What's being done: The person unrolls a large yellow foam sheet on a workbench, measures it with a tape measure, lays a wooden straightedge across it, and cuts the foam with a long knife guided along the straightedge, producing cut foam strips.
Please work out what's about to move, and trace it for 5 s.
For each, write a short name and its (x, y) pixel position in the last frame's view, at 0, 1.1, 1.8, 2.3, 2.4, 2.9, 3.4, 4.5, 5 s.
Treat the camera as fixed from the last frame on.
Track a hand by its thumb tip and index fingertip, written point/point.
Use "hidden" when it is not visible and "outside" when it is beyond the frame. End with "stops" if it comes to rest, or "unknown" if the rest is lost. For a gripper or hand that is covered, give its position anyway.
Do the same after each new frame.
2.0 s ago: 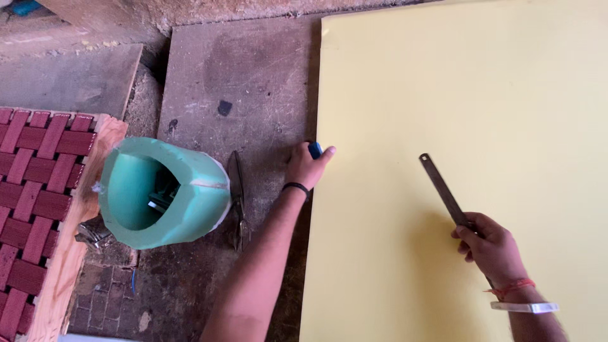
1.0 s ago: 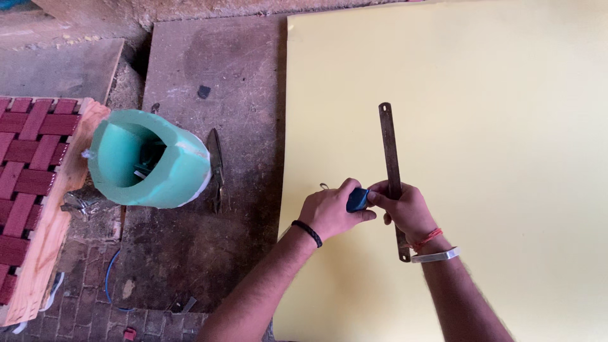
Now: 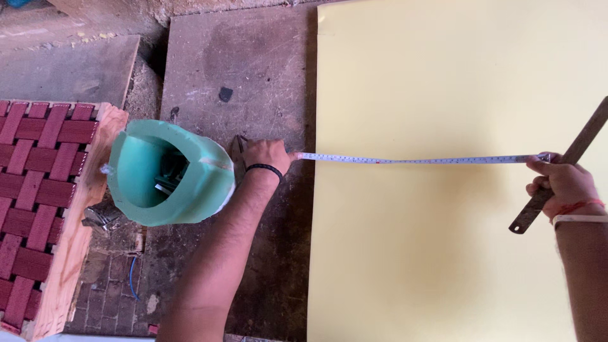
blue tape measure: (288, 156) (292, 117) (297, 107) (298, 104) (299, 104) (294, 108) (294, 110) (275, 241) (257, 266)
long steel knife blade: (568, 161) (576, 132) (550, 142) (562, 176) (561, 179) (575, 158) (570, 160) (408, 213) (358, 251)
left hand: (300, 157)/(276, 151) (303, 117)/(303, 116) (305, 109)/(306, 108) (307, 106)/(307, 106) (307, 106)/(307, 106) (306, 113)/(304, 108) (304, 114)/(303, 113) (280, 240)/(273, 237) (262, 261)/(253, 251)
right hand: (534, 158)/(540, 157) (549, 116)/(552, 121) (540, 93)/(546, 92) (552, 185)/(556, 179) (554, 186)/(561, 180) (572, 175)/(576, 161) (571, 174)/(570, 160) (393, 263)/(388, 264) (343, 299)/(339, 293)

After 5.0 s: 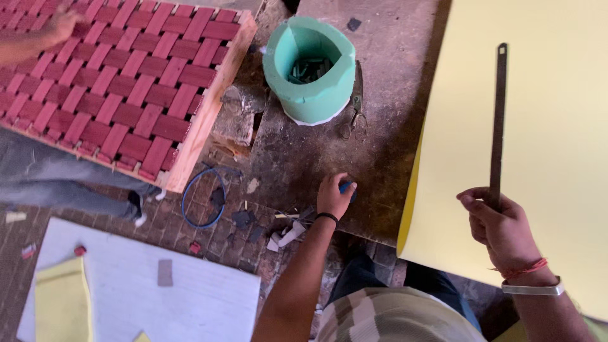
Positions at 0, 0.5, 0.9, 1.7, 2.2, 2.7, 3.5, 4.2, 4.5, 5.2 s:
long steel knife blade: (497, 157) (555, 307) outside outside outside outside outside outside outside outside
left hand: (353, 184)/(344, 176) (379, 221)/(382, 211) outside outside outside outside outside outside outside outside
right hand: (468, 199)/(460, 198) outside outside outside outside outside outside outside outside outside

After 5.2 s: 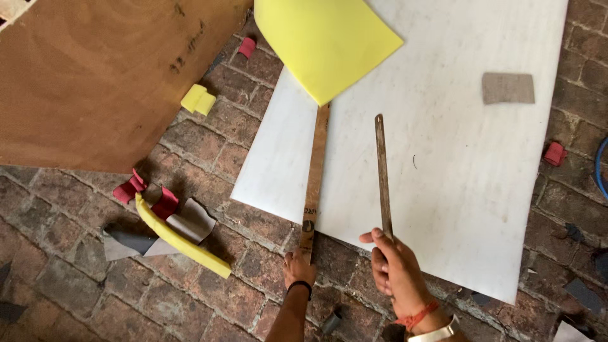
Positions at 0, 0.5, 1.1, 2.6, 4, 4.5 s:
long steel knife blade: (385, 195) (428, 250) outside hidden hidden hidden
long wooden straightedge: (319, 143) (342, 146) hidden hidden hidden hidden
left hand: (311, 267)/(300, 249) (329, 283)/(306, 269) unknown
right hand: (377, 229)/(360, 243) (413, 290)/(389, 293) outside unknown

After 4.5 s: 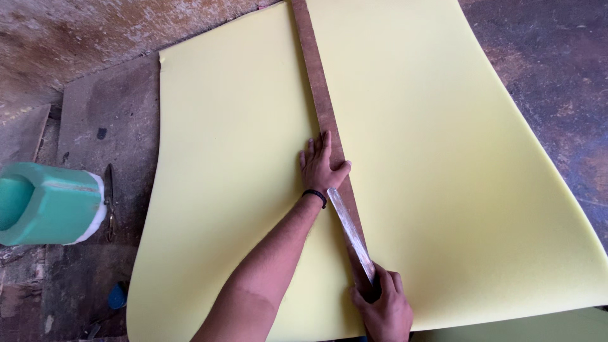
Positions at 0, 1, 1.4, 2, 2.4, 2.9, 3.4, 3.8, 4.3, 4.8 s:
long steel knife blade: (354, 242) (351, 262) (352, 263) (353, 258) (352, 257) (391, 183) (346, 62) (329, 34) (324, 30) (321, 24)
long wooden straightedge: (332, 152) (340, 192) (342, 196) (339, 161) (339, 159) (338, 148) (338, 125) (331, 98) (329, 91) (328, 88)
left hand: (349, 164)/(327, 131) (348, 165)/(329, 131) (348, 167)/(328, 134) (354, 165)/(330, 129) (354, 165)/(333, 129) (334, 139)/(324, 92) (335, 146)/(326, 89) stops
right hand: (351, 291)/(375, 263) (355, 310)/(377, 288) (355, 310)/(378, 289) (360, 302)/(382, 280) (362, 304)/(382, 284) (386, 247)/(392, 230) (361, 81)/(361, 72) (332, 58)/(338, 48) (330, 51)/(326, 36) (328, 48)/(325, 36)

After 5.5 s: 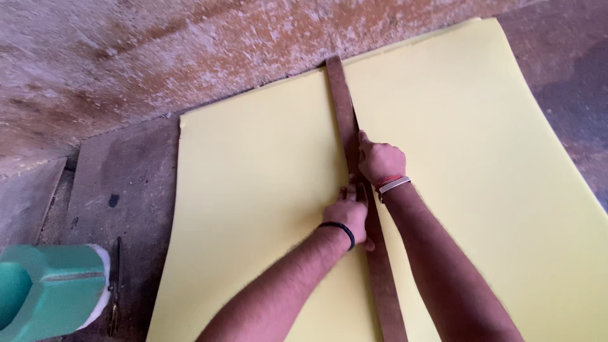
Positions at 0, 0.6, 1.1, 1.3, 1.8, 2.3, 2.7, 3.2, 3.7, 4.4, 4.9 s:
long steel knife blade: (357, 123) (402, 322) outside outside outside outside outside outside outside outside (414, 319)
long wooden straightedge: (366, 199) (363, 237) (376, 293) (378, 293) (383, 305) (377, 293) (387, 288) (474, 318) outside (571, 212) (571, 212)
large yellow foam sheet: (366, 199) (366, 199) (366, 199) (366, 199) (366, 199) (366, 199) (366, 199) (366, 199) (366, 199) (270, 304) (254, 251)
left hand: (368, 251)/(360, 183) (360, 236)/(357, 182) outside/(383, 288) outside/(383, 286) outside outside/(391, 339) outside outside outside outside outside
right hand: (362, 148)/(359, 131) outside outside outside outside outside outside outside outside outside outside

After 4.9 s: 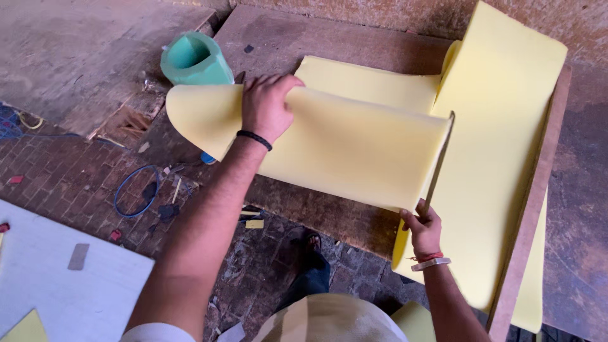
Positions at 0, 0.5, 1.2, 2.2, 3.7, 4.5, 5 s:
long steel knife blade: (438, 169) (474, 92) (444, 112) hidden (400, 187) (502, 232) (556, 261)
long wooden straightedge: (535, 199) (535, 199) (535, 199) (535, 199) (535, 199) (510, 221) (545, 220)
large yellow foam sheet: (323, 138) (356, 107) (344, 112) outside outside hidden hidden
narrow yellow foam strip: (489, 166) (489, 166) (489, 166) (489, 166) (489, 166) (489, 166) (486, 189)
left hand: (283, 99)/(299, 86) (348, 148)/(345, 157) (319, 129)/(310, 129) outside (233, 256)/(239, 248) (394, 200)/(384, 194) (428, 174)/(418, 178)
right hand: (403, 212)/(407, 202) (438, 124)/(443, 136) (422, 135)/(426, 143) (123, 275)/(127, 271) (398, 233)/(399, 227) (488, 262)/(510, 266) (523, 289)/(548, 298)

